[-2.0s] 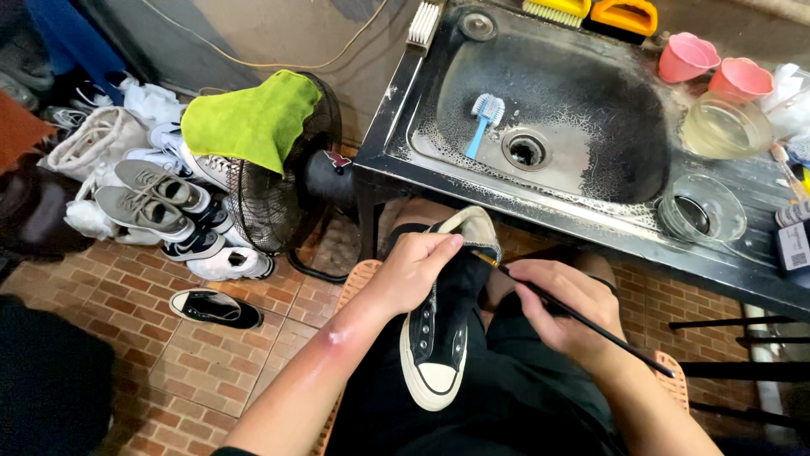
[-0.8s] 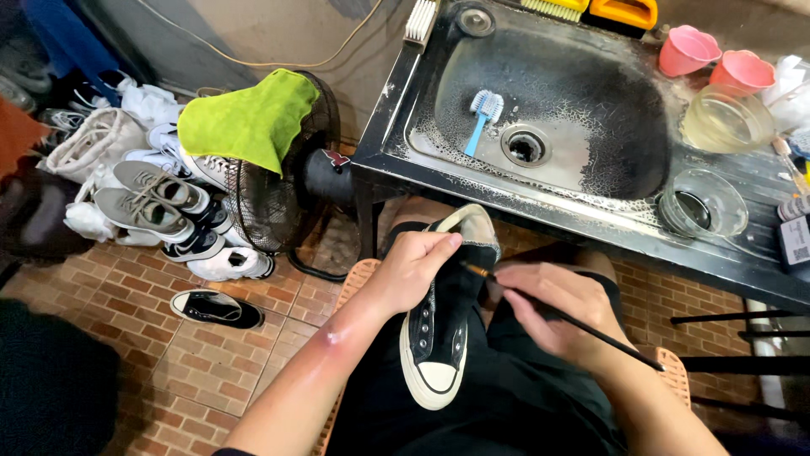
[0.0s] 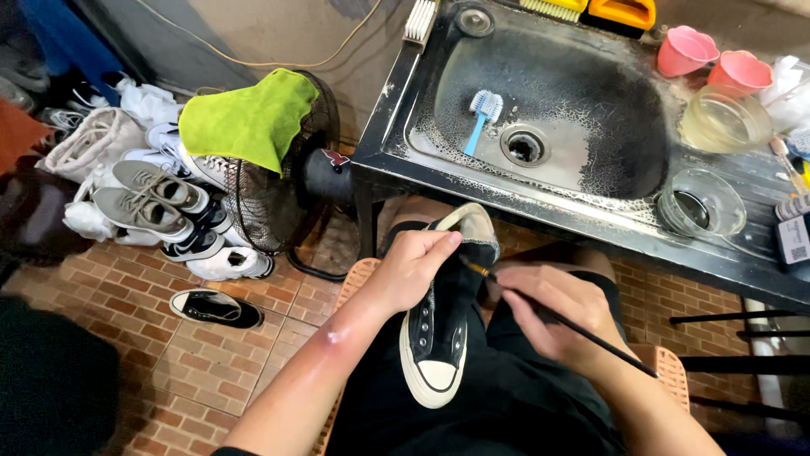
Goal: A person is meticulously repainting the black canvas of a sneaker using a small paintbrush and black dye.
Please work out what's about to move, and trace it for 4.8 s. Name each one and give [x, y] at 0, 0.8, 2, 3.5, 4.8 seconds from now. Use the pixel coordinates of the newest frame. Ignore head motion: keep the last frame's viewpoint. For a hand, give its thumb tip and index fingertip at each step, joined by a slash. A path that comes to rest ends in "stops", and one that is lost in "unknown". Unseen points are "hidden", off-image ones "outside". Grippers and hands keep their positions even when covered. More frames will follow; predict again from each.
thin black paintbrush: [557, 317] [538, 323] [528, 327] [541, 323] [542, 326]
left hand: [458, 233]/[426, 259] [458, 233]/[438, 261] [453, 231]/[445, 260] [456, 233]/[440, 262] [454, 233]/[437, 263]
right hand: [507, 294]/[499, 281] [493, 314]/[484, 299] [481, 312]/[474, 296] [494, 312]/[486, 300] [490, 308]/[485, 292]

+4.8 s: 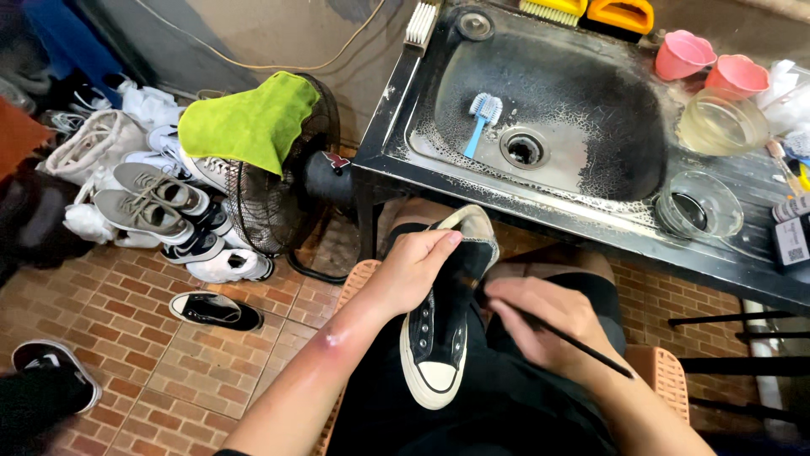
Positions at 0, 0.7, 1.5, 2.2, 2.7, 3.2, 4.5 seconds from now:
thin black paintbrush: [544, 326] [744, 348] outside [806, 215] [801, 245] [559, 362] [536, 325]
left hand: [457, 234]/[440, 263] [469, 228]/[466, 232] [461, 224]/[451, 237] [457, 226]/[453, 233] [461, 225]/[448, 238] stops
right hand: [493, 307]/[488, 291] [721, 310]/[714, 295] [797, 220]/[793, 226] [750, 211]/[744, 213] [776, 226]/[759, 229] [501, 346]/[498, 341] [488, 307]/[482, 293]

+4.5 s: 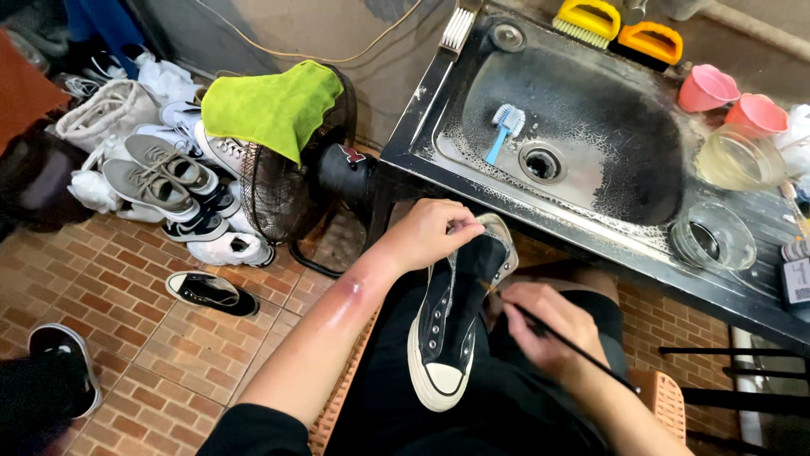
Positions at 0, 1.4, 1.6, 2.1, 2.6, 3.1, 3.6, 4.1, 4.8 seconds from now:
black high-top canvas sneaker: [453, 313] [454, 312] [455, 311] [455, 310] [454, 313] [453, 314] [455, 313] [456, 310] [560, 260]
thin black paintbrush: [557, 334] [539, 324] [538, 329] [532, 331] [543, 326] [556, 312] [564, 311] [682, 379] [589, 404]
left hand: [479, 228]/[467, 238] [481, 226]/[470, 237] [481, 227]/[470, 238] [484, 227]/[471, 238] [481, 227]/[466, 238] [484, 226]/[464, 237] [482, 225]/[466, 235] [474, 220]/[455, 233] [644, 191]/[605, 219]
right hand: [508, 312]/[505, 298] [494, 311]/[487, 296] [490, 317]/[484, 303] [488, 319]/[484, 307] [500, 304]/[495, 289] [515, 287]/[507, 271] [523, 283]/[515, 269] [642, 349]/[634, 340] [575, 360]/[547, 343]

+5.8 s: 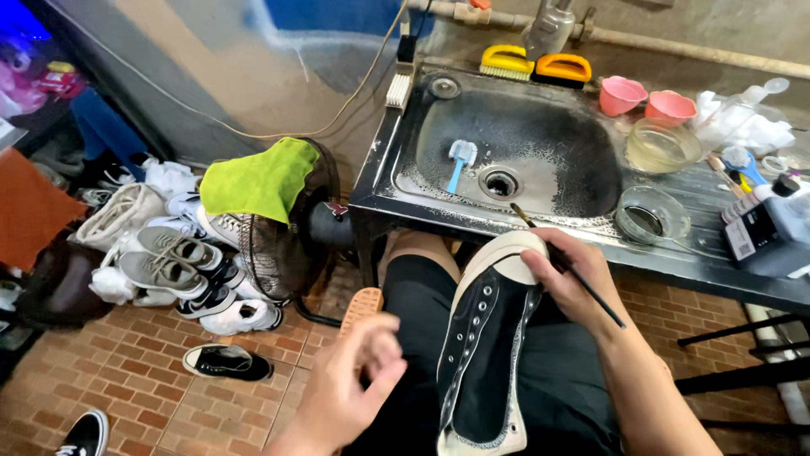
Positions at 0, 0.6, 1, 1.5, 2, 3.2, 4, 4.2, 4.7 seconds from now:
black high-top canvas sneaker: [489, 347] [449, 341] [456, 350] [445, 330] [440, 330] [439, 332] [452, 324] [448, 324] [442, 323]
thin black paintbrush: [567, 265] [544, 273] [613, 324] [537, 373] [490, 390] [500, 337] [552, 315] [529, 239] [521, 303]
left hand: [401, 364]/[399, 339] [434, 313]/[408, 247] [430, 320]/[418, 257] [422, 285]/[399, 243] [418, 285]/[399, 247] [438, 308]/[407, 241] [441, 292]/[447, 286] [433, 276]/[437, 273] [427, 294]/[429, 280]
right hand: [524, 255]/[522, 245] [517, 260]/[516, 234] [598, 297]/[588, 274] [506, 392]/[517, 370] [474, 388]/[466, 378] [468, 330]/[481, 331] [503, 293]/[517, 296] [485, 222]/[497, 219] [470, 278]/[479, 279]

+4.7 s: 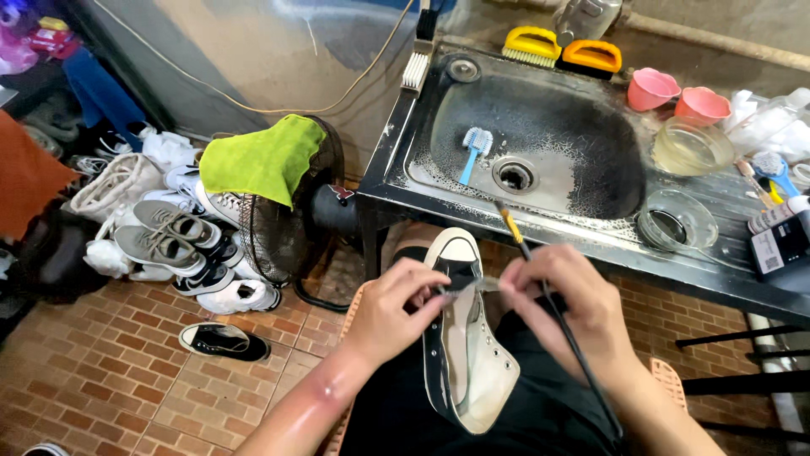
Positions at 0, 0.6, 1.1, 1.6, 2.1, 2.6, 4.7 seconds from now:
black high-top canvas sneaker: [463, 331] [443, 325] [437, 324] [446, 326] [448, 326] [450, 329] [454, 316]
thin black paintbrush: [558, 319] [525, 397] [501, 366] [510, 262] [514, 268] [513, 305] hidden
left hand: [445, 295]/[448, 281] [422, 334]/[431, 334] [422, 306]/[429, 300] [417, 254]/[420, 247] [420, 284]/[413, 280] [425, 281]/[414, 288] [444, 389]/[454, 368]
right hand: [500, 287]/[511, 289] [498, 383]/[499, 381] [460, 358]/[477, 336] [485, 247]/[484, 245] [483, 246]/[488, 241] [504, 296]/[496, 280] [522, 348]/[505, 323]

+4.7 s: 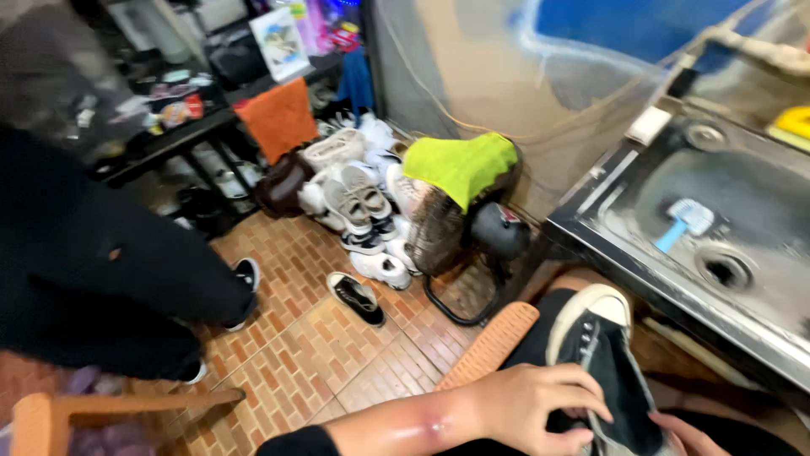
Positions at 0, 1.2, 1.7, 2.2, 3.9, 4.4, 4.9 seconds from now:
black high-top canvas sneaker: [605, 377] [665, 444] [598, 438] [599, 435] hidden hidden hidden
left hand: [588, 434]/[607, 420] [607, 410]/[610, 424] [540, 427]/[550, 424] [553, 432]/[562, 424] unknown
right hand: outside/[653, 419] outside outside outside outside outside outside

